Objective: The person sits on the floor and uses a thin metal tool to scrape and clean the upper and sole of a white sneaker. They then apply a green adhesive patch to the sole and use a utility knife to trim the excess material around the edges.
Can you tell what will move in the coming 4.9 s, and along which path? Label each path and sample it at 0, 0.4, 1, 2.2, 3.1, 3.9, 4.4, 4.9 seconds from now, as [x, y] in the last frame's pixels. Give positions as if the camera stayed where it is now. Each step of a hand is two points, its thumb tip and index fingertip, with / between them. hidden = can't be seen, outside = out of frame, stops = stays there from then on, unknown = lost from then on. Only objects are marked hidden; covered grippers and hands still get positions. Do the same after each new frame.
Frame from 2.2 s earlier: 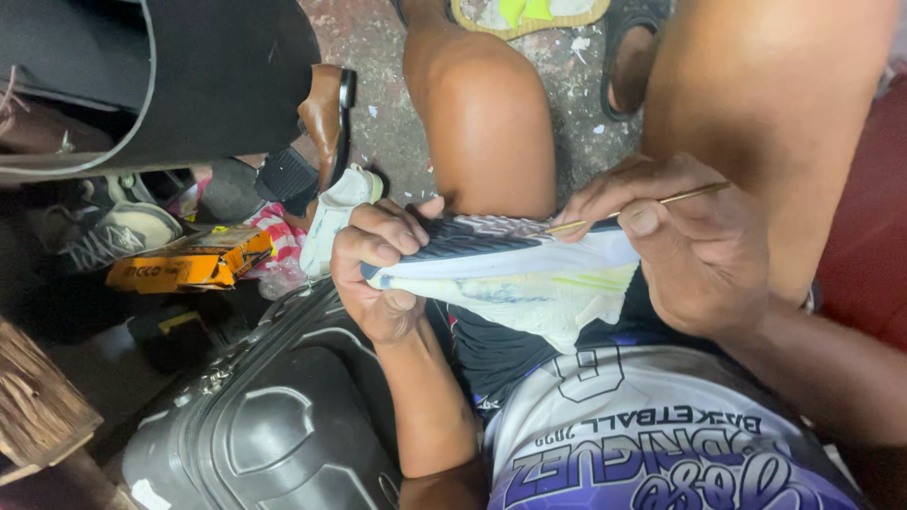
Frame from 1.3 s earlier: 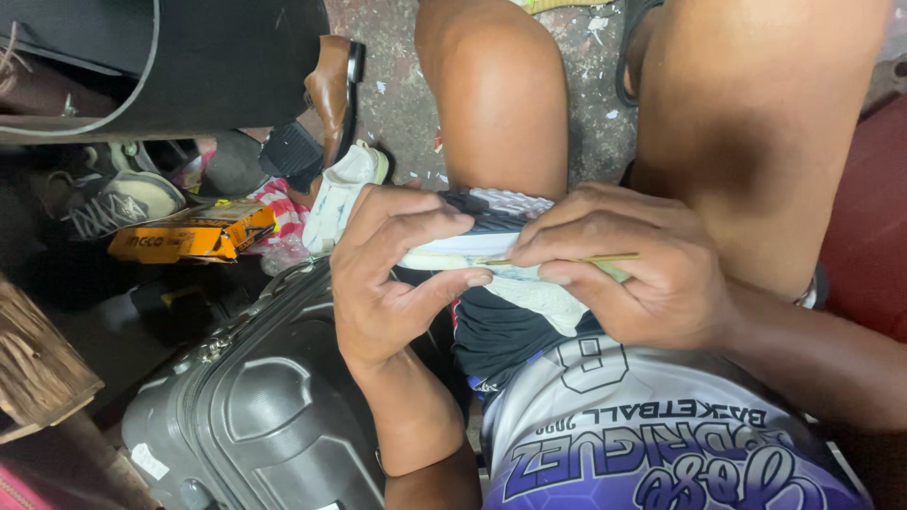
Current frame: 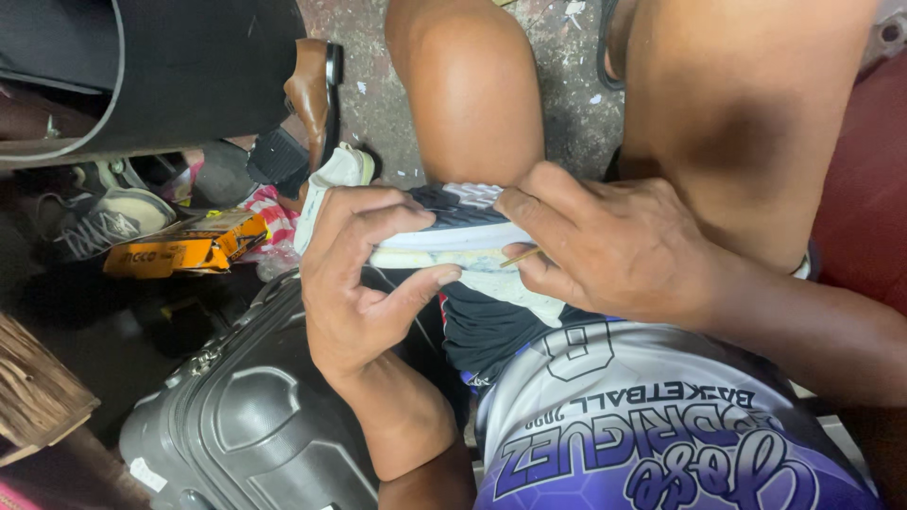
white sneaker upper with neon yellow stripes: [503, 280] [518, 284] [508, 290] [487, 297] [517, 278] [523, 274] [513, 275] [534, 340]
white shoe sole with blue-grey tread: [475, 222] [478, 222] [466, 223] [420, 232] [490, 217] [493, 209] [485, 212] [533, 258]
thin stick-like tool: [522, 256] [543, 230] [517, 253] [541, 253] hidden [636, 225] hidden hidden
left hand: [469, 270]/[422, 211] [486, 272]/[430, 205] [482, 265]/[424, 208] [472, 257]/[422, 204] [476, 251]/[418, 197] [445, 244]/[386, 201] [446, 241]/[384, 197] [462, 299]/[401, 217]
right hand: [518, 260]/[508, 198] [521, 266]/[506, 200] [516, 248]/[503, 194] [459, 260]/[465, 238] [564, 247]/[575, 240] [598, 236]/[606, 229] [591, 251]/[602, 245] [656, 218]/[629, 208]

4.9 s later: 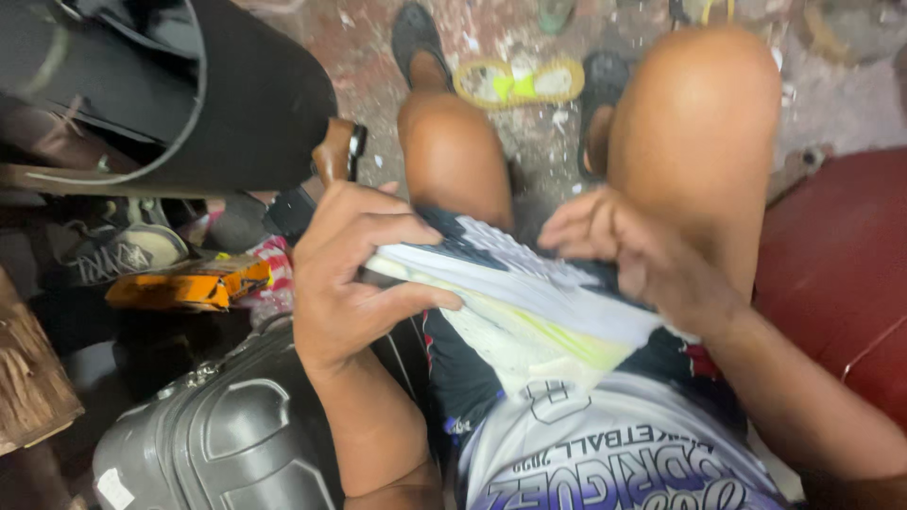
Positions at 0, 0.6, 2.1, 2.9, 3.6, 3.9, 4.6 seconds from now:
white sneaker upper with neon yellow stripes: [517, 337] [486, 231] [325, 235] [386, 213] [362, 196] [336, 178] [336, 197]
white shoe sole with blue-grey tread: [517, 276] [545, 201] [615, 84] [620, 58] [596, 80] [587, 81] [592, 95]
left hand: [460, 303]/[420, 231] [498, 271]/[436, 155] [285, 241]/[286, 204] [368, 198]/[334, 184] [326, 186]/[324, 175] [345, 172]/[287, 162] [345, 201]/[298, 200]
right hand: [610, 251]/[591, 249] [577, 258]/[547, 228] [703, 152]/[601, 128] [687, 139]/[616, 99] [658, 156]/[591, 122] [654, 150]/[582, 128] [674, 166]/[577, 147]

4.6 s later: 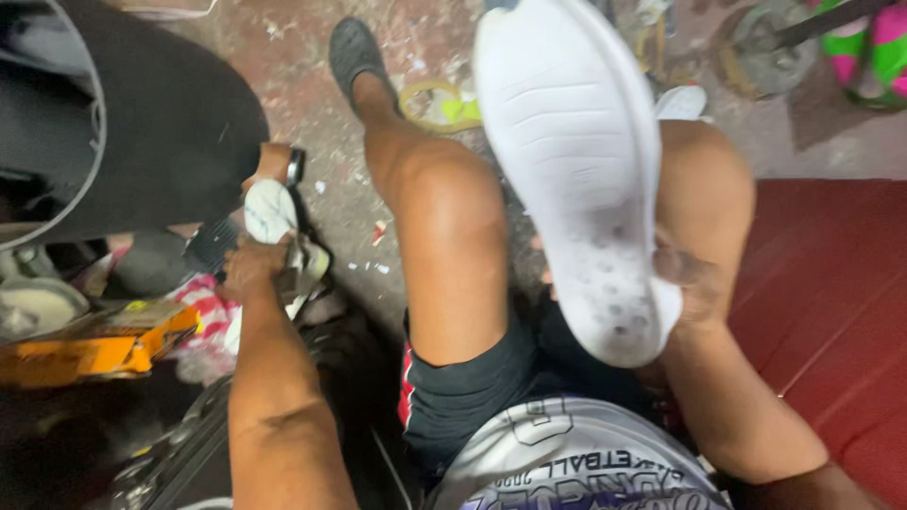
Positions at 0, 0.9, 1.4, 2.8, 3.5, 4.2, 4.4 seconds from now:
white sneaker upper with neon yellow stripes: [281, 227] [319, 232] hidden [368, 237] stops
white shoe sole with blue-grey tread: [581, 177] [526, 213] [450, 255] hidden hidden [336, 112] [365, 128]
lime green patch: [465, 113] [465, 113] [465, 113] [465, 113] [465, 113] [493, 116] [509, 104]
left hand: [293, 235]/[236, 233] [334, 266]/[284, 264] [306, 240]/[308, 200] [345, 7]/[369, 4] [363, 50]/[380, 50] [318, 76]/[364, 27] [341, 102]/[398, 37]
right hand: [670, 266]/[561, 218] [617, 276]/[519, 233] [517, 344]/[530, 304] unknown

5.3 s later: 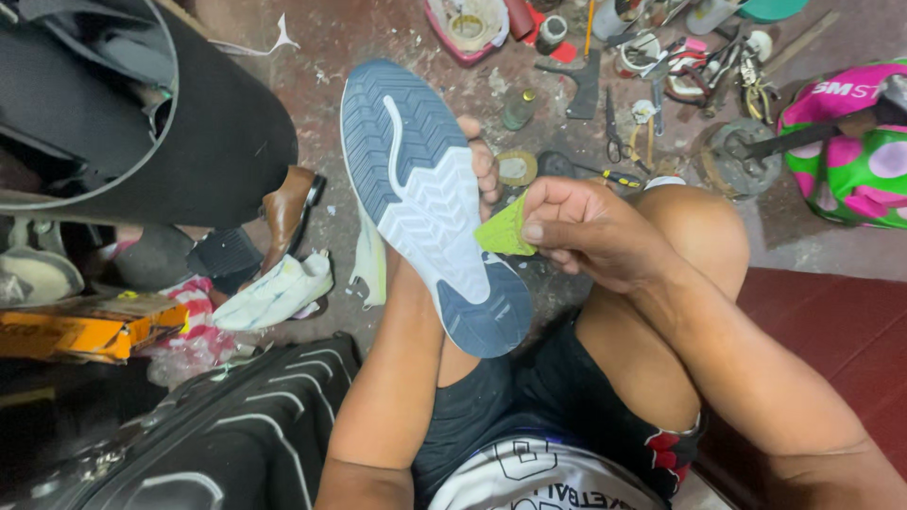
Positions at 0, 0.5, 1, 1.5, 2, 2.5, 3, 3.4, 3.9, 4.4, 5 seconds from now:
white shoe sole with blue-grey tread: [428, 210] [436, 204] [434, 205] [433, 205] [440, 200] [434, 207] [466, 184] [522, 108] [533, 112] [542, 111] [531, 122]
lime green patch: [506, 231] [496, 238] [494, 241] [493, 250] [478, 256] [481, 259] [512, 229] [529, 184] [541, 193] [537, 191] [527, 199]
left hand: [419, 141]/[470, 128] [428, 140]/[475, 129] [433, 144]/[476, 132] [454, 154]/[484, 135] [461, 158]/[494, 139] [465, 151]/[482, 136] [466, 144]/[484, 126] [525, 206]/[477, 127] [507, 183]/[467, 120] [528, 191]/[477, 124] [524, 199]/[495, 153]
right hand: [532, 230]/[528, 222] [516, 234]/[515, 229] [514, 238]/[513, 233] [511, 250]/[503, 233] [498, 259]/[499, 239] [503, 259]/[488, 245] [532, 210]/[509, 188] [561, 176]/[559, 149] [553, 201]/[569, 201] [555, 204]/[565, 196] [543, 200]/[547, 169]

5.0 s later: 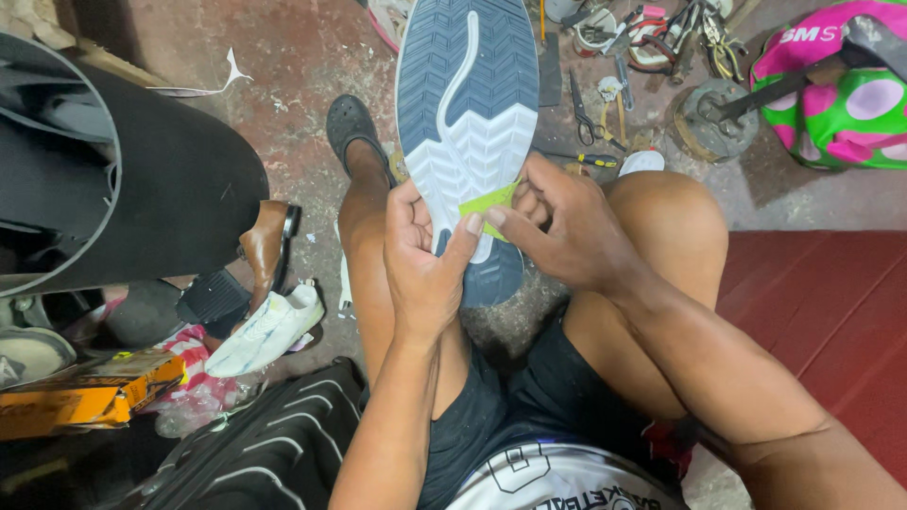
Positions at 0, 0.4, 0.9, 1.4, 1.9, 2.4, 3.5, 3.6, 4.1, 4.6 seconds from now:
white shoe sole with blue-grey tread: [468, 142] [462, 146] [466, 148] [486, 156] [478, 151] [455, 164] [419, 167] [421, 168] [430, 161] [443, 165]
lime green patch: [488, 210] [487, 204] [489, 206] [499, 223] [495, 218] [483, 223] [450, 244] [455, 243] [471, 238] [485, 240]
left hand: [475, 218]/[440, 177] [471, 213]/[442, 181] [472, 218]/[441, 181] [485, 224]/[450, 179] [479, 223]/[444, 181] [461, 219]/[453, 169] [417, 234]/[431, 174] [420, 236]/[437, 177] [443, 236]/[437, 167] [457, 236]/[444, 166]
right hand: [494, 217]/[493, 185] [495, 216]/[502, 203] [495, 234]/[487, 195] [506, 204]/[481, 164] [506, 203]/[476, 163] [494, 225]/[473, 192] [474, 263]/[480, 219] [477, 263]/[482, 193] [496, 248]/[495, 205] [501, 213]/[505, 204]

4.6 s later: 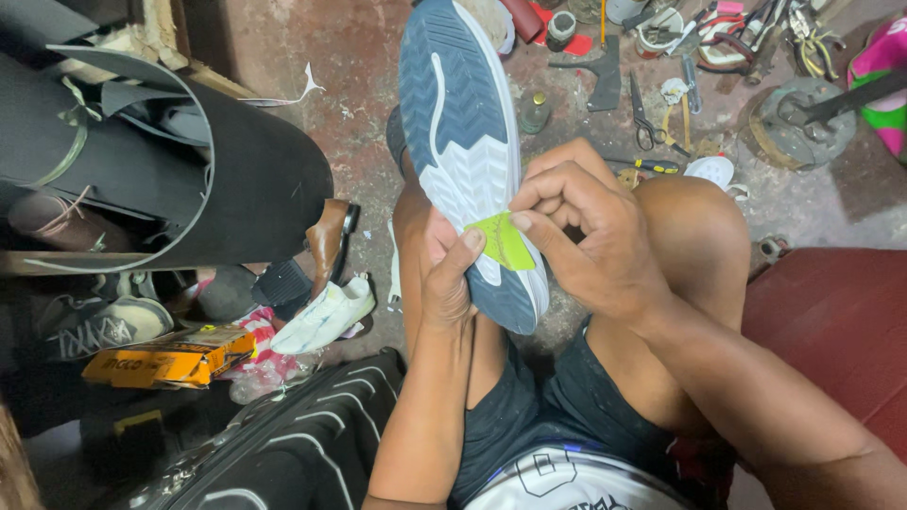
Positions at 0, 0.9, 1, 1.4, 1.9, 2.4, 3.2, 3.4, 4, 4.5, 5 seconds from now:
white shoe sole with blue-grey tread: [468, 167] [478, 174] [477, 176] [470, 173] [484, 169] [485, 174] [467, 150] [466, 152] [451, 176] [441, 186] [456, 188]
lime green patch: [503, 239] [506, 242] [505, 250] [507, 254] [509, 242] [502, 239] [501, 214] [502, 217] [488, 226] [478, 228] [487, 220]
left hand: [476, 235]/[473, 168] [491, 240]/[484, 172] [487, 247]/[483, 171] [492, 253]/[476, 177] [498, 236]/[473, 176] [478, 237]/[491, 172] [479, 218]/[469, 157] [483, 215]/[462, 159] [464, 231]/[441, 185] [453, 241]/[434, 198] [460, 232]/[449, 195]
right hand: [517, 214]/[520, 206] [523, 224]/[531, 209] [519, 230]/[535, 202] [524, 242]/[535, 190] [522, 239]/[509, 200] [516, 256]/[497, 236] [510, 221]/[504, 213] [514, 224]/[500, 217] [497, 231]/[479, 218] [486, 237]/[485, 235] [490, 230]/[490, 241]

